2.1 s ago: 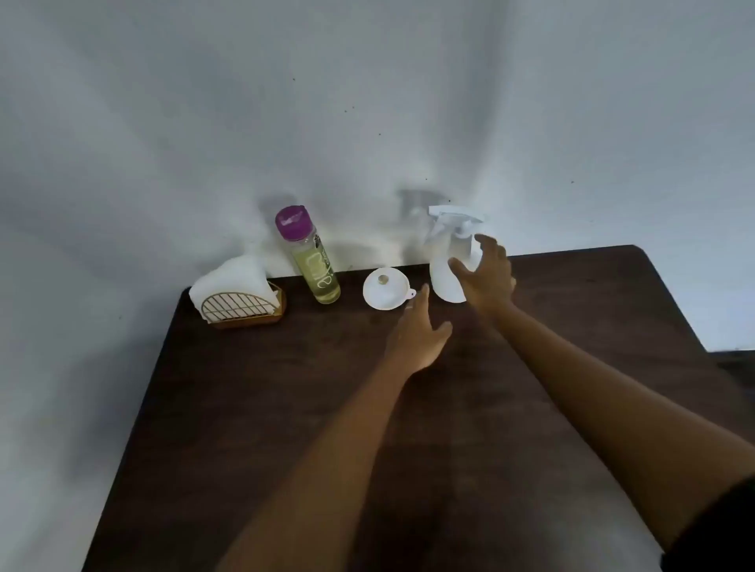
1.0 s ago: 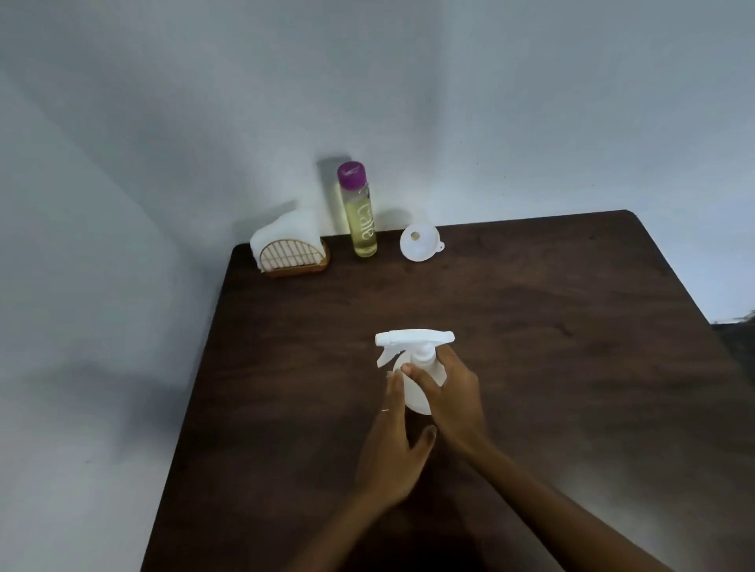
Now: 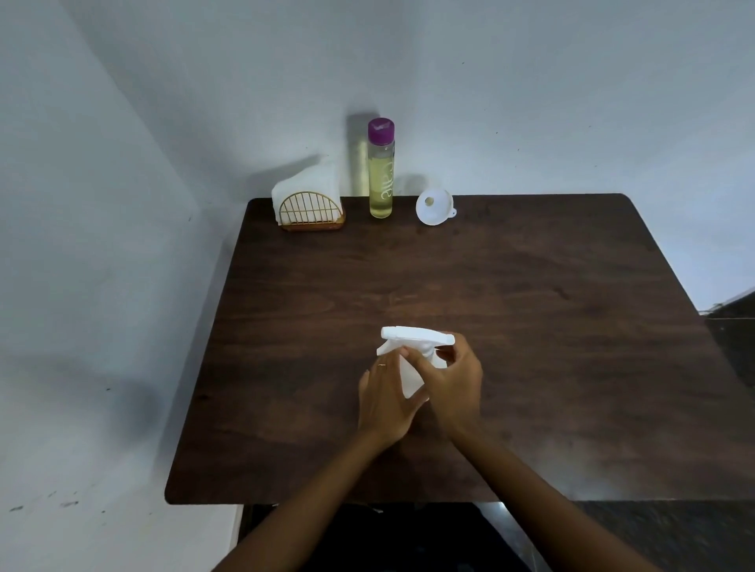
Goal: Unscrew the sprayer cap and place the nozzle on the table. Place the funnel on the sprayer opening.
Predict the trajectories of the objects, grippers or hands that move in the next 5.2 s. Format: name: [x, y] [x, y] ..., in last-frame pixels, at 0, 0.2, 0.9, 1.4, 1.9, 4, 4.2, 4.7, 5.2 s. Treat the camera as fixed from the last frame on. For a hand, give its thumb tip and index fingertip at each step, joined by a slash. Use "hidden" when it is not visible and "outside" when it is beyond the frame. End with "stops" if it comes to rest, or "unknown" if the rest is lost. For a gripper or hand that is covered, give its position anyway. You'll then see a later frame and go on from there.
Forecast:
white trigger nozzle with tube: [416, 339] [420, 346] [422, 347] [422, 346] [423, 346] [468, 179] [527, 178] [470, 320] [459, 333]
left hand: [435, 378]/[405, 348] [432, 382]/[408, 339] [437, 380]/[407, 338] stops
right hand: [405, 347]/[429, 332] [412, 354]/[424, 337] [409, 353]/[431, 314] [415, 354]/[427, 316] [411, 351]/[425, 313] [462, 200]/[499, 174] [528, 198]/[543, 199] [469, 330]/[477, 332] [459, 339]/[469, 346]

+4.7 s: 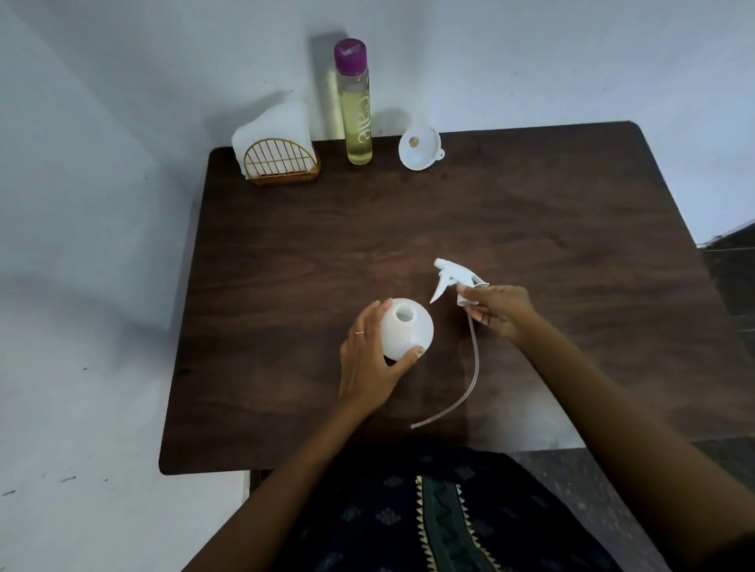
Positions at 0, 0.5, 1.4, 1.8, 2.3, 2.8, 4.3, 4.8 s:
white trigger nozzle with tube: [459, 277] [448, 291] stops
white plastic funnel: [419, 147] [419, 147] [419, 147] [420, 153] [415, 172] [422, 270] [406, 307] [405, 298]
left hand: [420, 348]/[389, 299] [421, 347]/[388, 298] [414, 170]/[388, 152] [421, 168]/[396, 144] [412, 185]/[383, 145] [390, 304]/[382, 268] [401, 327]/[381, 304] [366, 318]/[356, 279]
right hand: [457, 290]/[465, 291] [448, 298]/[458, 305] [440, 155]/[448, 142] [423, 154]/[437, 136] [443, 165]/[441, 140] [453, 251]/[439, 228] [425, 288]/[424, 268] [454, 244]/[444, 247]

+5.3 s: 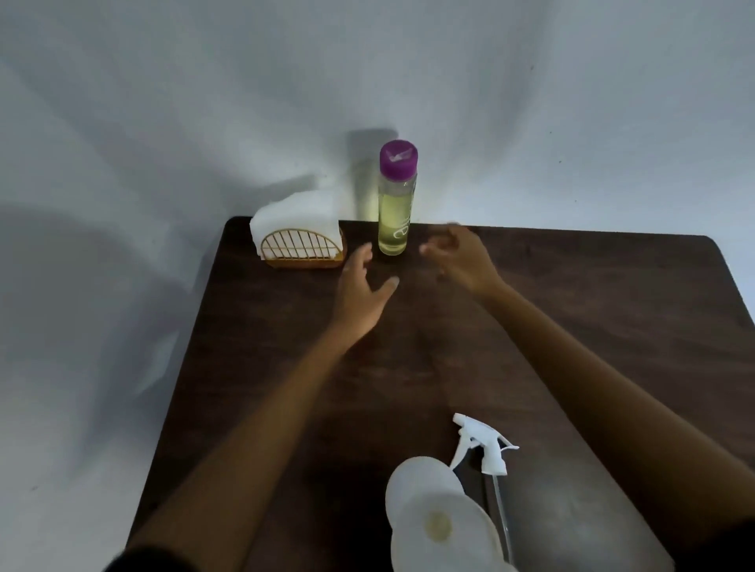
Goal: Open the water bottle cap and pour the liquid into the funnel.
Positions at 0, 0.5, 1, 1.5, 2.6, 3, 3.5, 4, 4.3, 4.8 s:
clear water bottle with yellow liquid: [395, 212] [395, 205] [426, 262] [506, 229] [580, 278] [557, 273] [530, 285] [519, 279] [518, 296] [483, 304]
purple bottle cap: [399, 159] [397, 163] [445, 171] hidden hidden hidden hidden hidden hidden [665, 378]
left hand: [395, 281]/[369, 247] [408, 231]/[387, 210] [454, 272]/[418, 233] [596, 247]/[495, 193] [734, 342]/[588, 228] [668, 316]/[557, 219] [620, 320]/[530, 233] [588, 322]/[511, 246] [609, 365]/[515, 262] [550, 377]/[481, 299]
right hand: [419, 250]/[428, 234] [379, 213]/[405, 194] [401, 261]/[431, 204] unknown

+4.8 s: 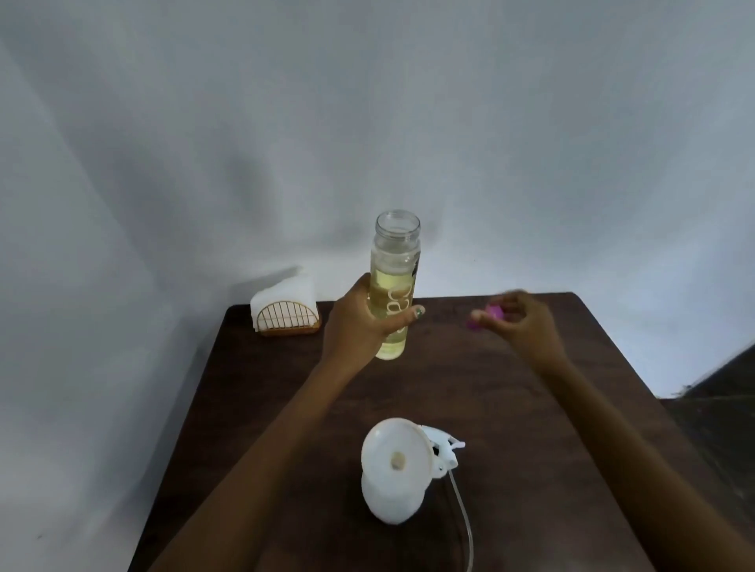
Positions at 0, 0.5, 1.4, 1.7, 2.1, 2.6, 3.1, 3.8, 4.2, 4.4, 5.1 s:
clear water bottle with yellow liquid: [393, 285] [398, 295] [432, 293] [422, 308] [450, 371] [462, 420] [474, 421] [480, 418] stops
purple bottle cap: [488, 316] [490, 469] [489, 476] stops
left hand: [423, 307]/[395, 290] [430, 320]/[402, 301] [456, 318]/[427, 290] [449, 347]/[430, 302] [390, 398]/[391, 404] [374, 425]/[376, 462] [375, 424]/[384, 457] [377, 423]/[387, 453] [379, 423]/[383, 464] stops
right hand: [473, 319]/[488, 308] [475, 485]/[495, 481] [395, 293]/[425, 233] [390, 305]/[398, 278] [417, 384]/[417, 350] [434, 449]/[438, 415] [440, 446]/[437, 413] [447, 443]/[438, 410] stops

